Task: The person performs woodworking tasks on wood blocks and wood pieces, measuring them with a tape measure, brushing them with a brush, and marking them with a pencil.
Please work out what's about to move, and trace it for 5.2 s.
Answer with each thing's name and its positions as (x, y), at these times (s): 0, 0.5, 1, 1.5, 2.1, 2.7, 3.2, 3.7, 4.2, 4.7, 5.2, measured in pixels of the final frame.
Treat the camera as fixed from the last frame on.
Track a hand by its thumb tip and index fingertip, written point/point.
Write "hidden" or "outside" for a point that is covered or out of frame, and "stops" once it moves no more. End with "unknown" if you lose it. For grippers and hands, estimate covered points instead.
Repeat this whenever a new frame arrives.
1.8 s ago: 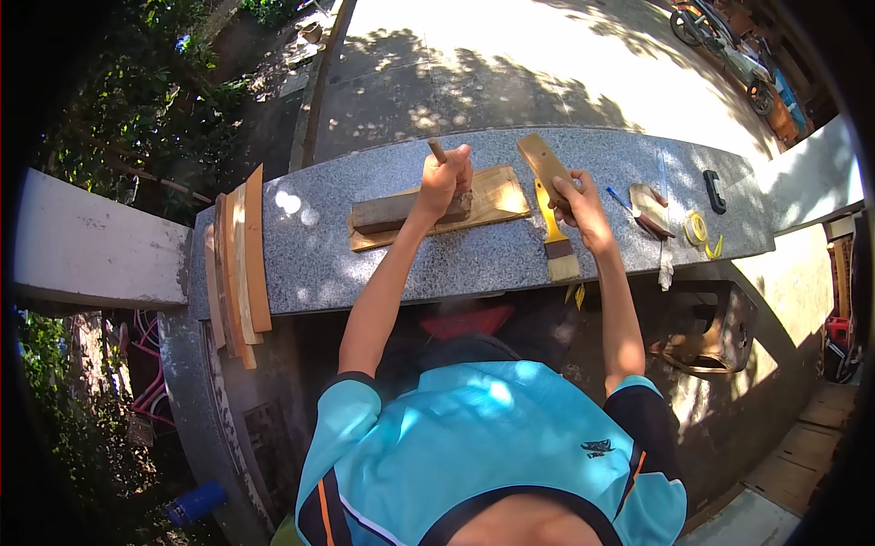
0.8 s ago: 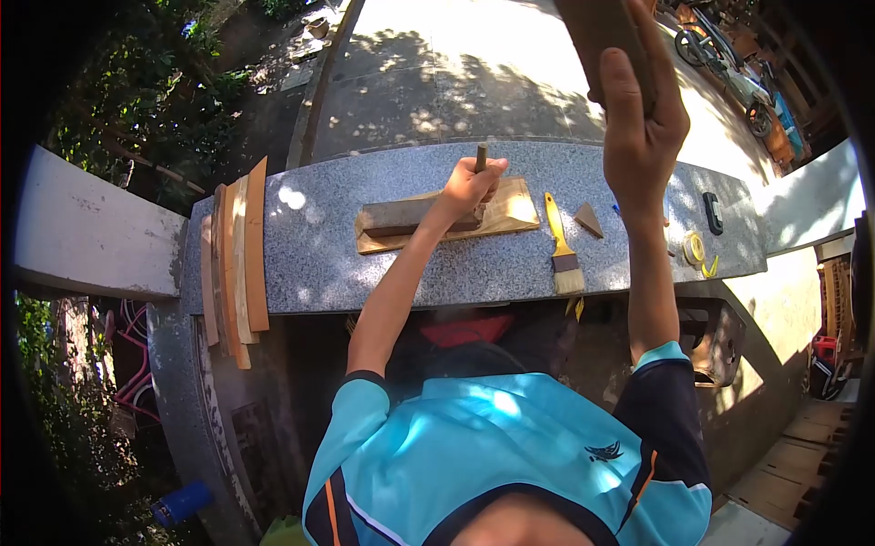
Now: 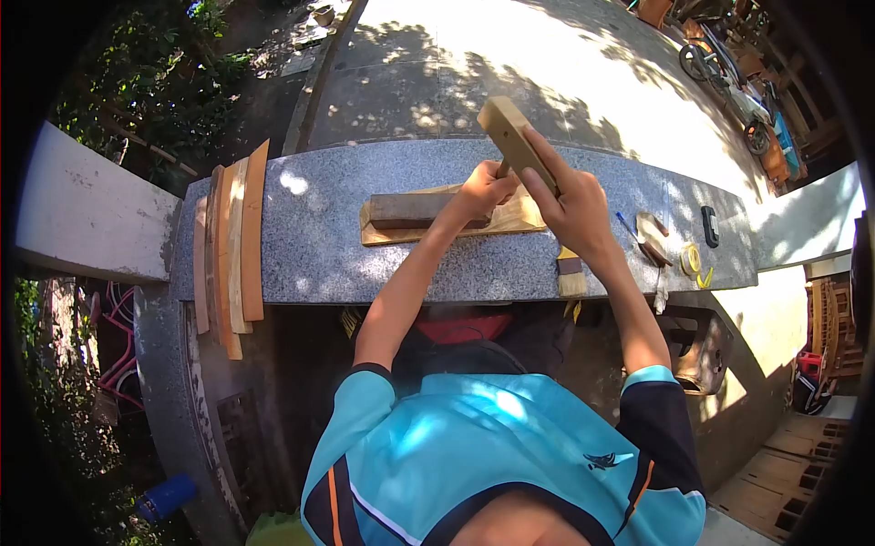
wood-handled chisel: (502, 172) (504, 172) (499, 171) (499, 177) (490, 159) (475, 164) (476, 167) (497, 169) (494, 176) (500, 176) (502, 173)
light wooden mallet block: (520, 145) (705, 86) (525, 149) (626, 162) (590, 216) (578, 217) (583, 215) (582, 129) (583, 90) (610, 67) (535, 155)
left hand: (525, 173)/(503, 193) (527, 180)/(505, 199) (523, 176)/(501, 195) (521, 176)/(501, 199) (485, 132)/(493, 160) (465, 142)/(479, 166) (474, 147)/(478, 170) (515, 168)/(497, 188) (513, 175)/(501, 193) stops
right hand: (536, 178)/(535, 137) (652, 128)/(669, 79) (551, 166)/(548, 138) (629, 183)/(633, 158) (605, 230)/(600, 215) (592, 231)/(589, 217) (595, 230)/(591, 217) (579, 172)/(607, 109) (575, 133)/(612, 70) (606, 114)/(631, 47) (546, 190)/(549, 143)

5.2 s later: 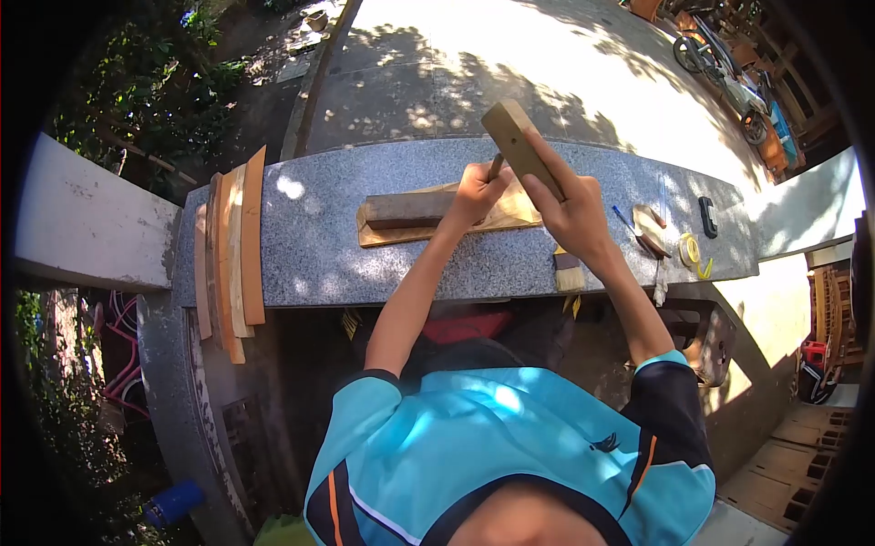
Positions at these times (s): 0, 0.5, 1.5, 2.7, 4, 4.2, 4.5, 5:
wood-handled chisel: (494, 171) (446, 161) (473, 147) (496, 167) (464, 143) (466, 145) (471, 148) (479, 155)
light wooden mallet block: (524, 150) (598, 221) (597, 220) (523, 140) (604, 216) stops
left hand: (510, 172)/(495, 192) (450, 138)/(446, 163) (491, 138)/(475, 161) (514, 169)/(495, 187) (478, 134)/(471, 160) (481, 136)/(472, 160) (485, 137)/(477, 160) (500, 151)/(485, 170)
right hand: (536, 184)/(537, 138) (595, 236)/(606, 214) (596, 232)/(605, 212) (535, 159)/(518, 113) (605, 234)/(610, 215) (604, 228)/(607, 211) stops

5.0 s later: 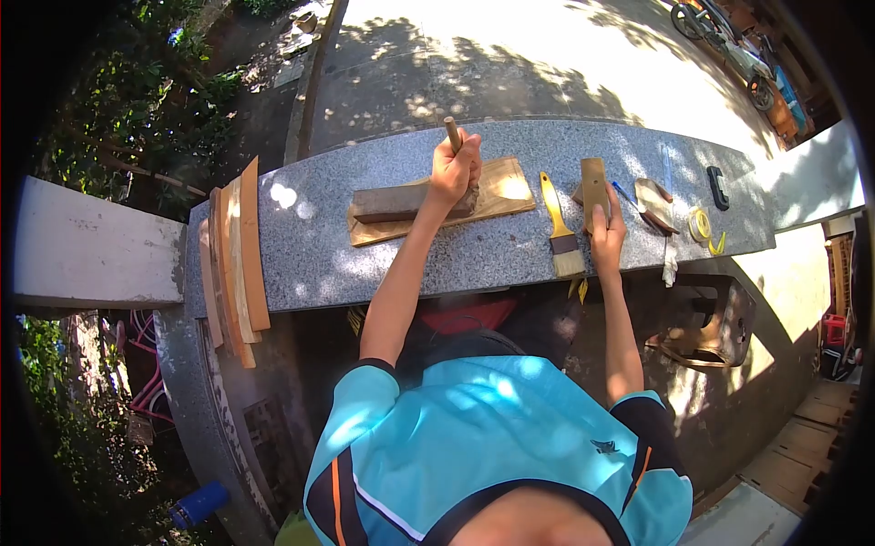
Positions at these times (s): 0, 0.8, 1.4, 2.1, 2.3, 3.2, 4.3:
wood-handled chisel: (455, 143) (473, 165) (453, 140) (441, 152) (441, 151) (439, 150) (475, 165)
light wooden mallet block: (595, 192) (488, 136) (589, 138) (596, 201) (594, 201) (589, 201) (495, 133)
left hand: (476, 137)/(463, 158) (495, 158)/(481, 176) (471, 126)/(457, 146) (455, 138)/(451, 159) (454, 135)/(451, 156) (453, 136)/(450, 156) (493, 164)/(487, 172)
right hand: (598, 207)/(605, 183) (499, 165)/(485, 121) (596, 169)/(600, 132) (600, 216)/(603, 197) (598, 216)/(602, 196) (594, 215)/(603, 193) (509, 152)/(496, 113)

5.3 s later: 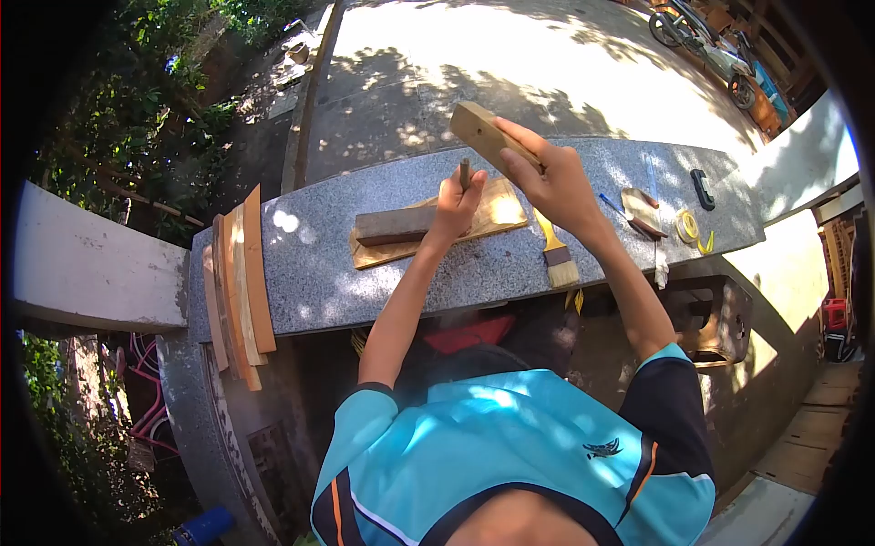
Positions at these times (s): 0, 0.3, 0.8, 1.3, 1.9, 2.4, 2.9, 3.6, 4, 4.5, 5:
wood-handled chisel: (465, 179) (442, 164) (483, 211) (498, 220) (463, 186) (472, 172) (483, 180) (468, 198) hidden hidden hidden
light wooden mallet block: (492, 139) (565, 201) (568, 212) (568, 212) (569, 213) (569, 212) (569, 212) (531, 155) (529, 147) (522, 168) (506, 126)
left hand: (483, 173)/(475, 187) (460, 155)/(451, 174) (473, 220)/(464, 219) (482, 221)/(481, 221) (479, 190)/(458, 203) (495, 166)/(473, 192) (502, 179)/(478, 197) (487, 190)/(482, 201) (484, 184)/(478, 196) (482, 183)/(479, 191) (479, 196)/(471, 195)
right hand: (510, 155)/(504, 121) (575, 214)/(574, 193) (577, 224)/(578, 204) (576, 226)/(579, 205) (578, 224)/(579, 204) (578, 223)/(579, 203) (577, 223)/(579, 203) (525, 190)/(548, 139) (527, 187)/(537, 130) (523, 179)/(527, 131) (495, 180)/(519, 116)

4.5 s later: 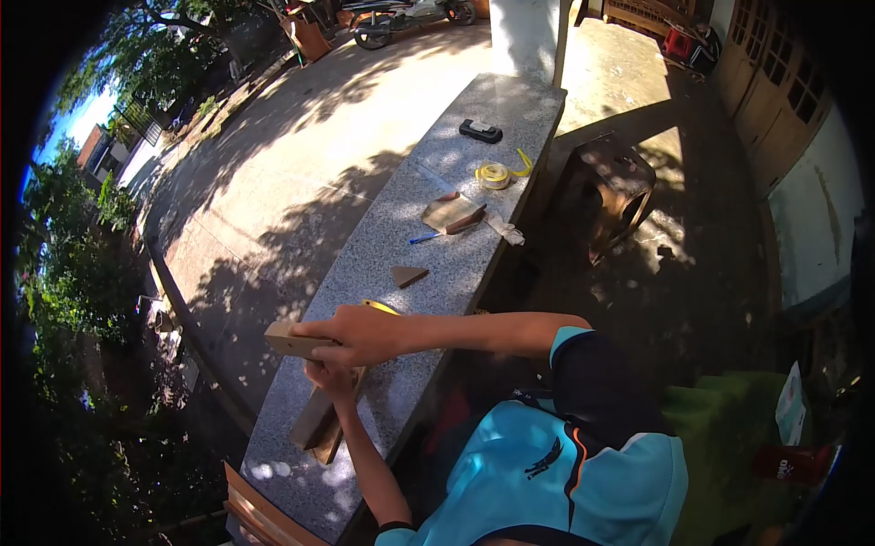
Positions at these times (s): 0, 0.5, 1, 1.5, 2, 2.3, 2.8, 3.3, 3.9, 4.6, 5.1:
wood-handled chisel: hidden hidden hidden (317, 349) (287, 361) (292, 370) (282, 363) (300, 360) (299, 360) (291, 372) (291, 372)
light wooden mallet block: (301, 343) (254, 347) (259, 328) (242, 342) (347, 311) (392, 295) stops
left hand: (321, 345)/(328, 348) (333, 349)/(330, 353) (329, 340)/(332, 344) (317, 336)/(326, 346) (285, 347)/(299, 363) (290, 352)/(304, 370) (283, 345)/(297, 364) (304, 343)/(312, 365) (289, 348)/(309, 362) (276, 366)/(302, 368) (272, 367)/(303, 371)
right hand: (308, 349)/(280, 316) (290, 376)/(249, 339) (294, 362)/(257, 332) (263, 349)/(230, 320) (368, 315)/(351, 296) (408, 298)/(396, 283) stops

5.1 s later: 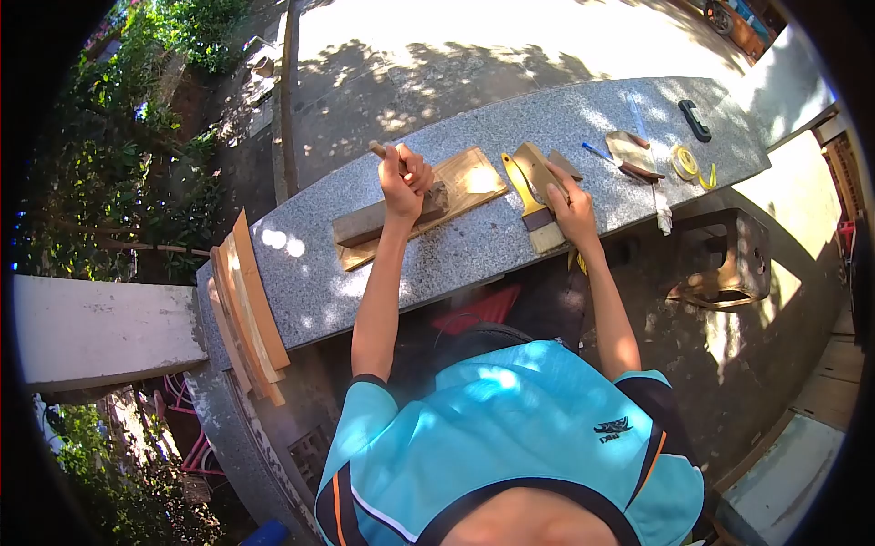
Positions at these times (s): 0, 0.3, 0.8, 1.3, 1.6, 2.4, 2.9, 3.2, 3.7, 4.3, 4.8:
wood-handled chisel: (398, 164) (399, 161) (407, 157) (420, 162) (432, 166) (419, 159) (420, 163) (420, 163) (404, 166) (386, 170) (385, 171)
light wooden mallet block: (539, 173) (541, 175) (529, 168) (413, 129) (402, 132) (403, 116) outside outside (407, 102) (538, 174) (537, 173)
left hand: (382, 146)/(409, 171) (387, 142)/(410, 168) (424, 142)/(420, 172) (436, 152)/(430, 180) (449, 159)/(441, 183) (436, 156)/(431, 182) stops
right hand: (552, 186)/(551, 165) (553, 187)/(551, 166) (536, 184)/(542, 154) (425, 136)/(410, 90) (413, 135)/(393, 93) (420, 136)/(395, 99) (430, 19)/outside (441, 13)/outside (427, 107)/(398, 76) (552, 184)/(549, 164) (549, 183)/(545, 166)

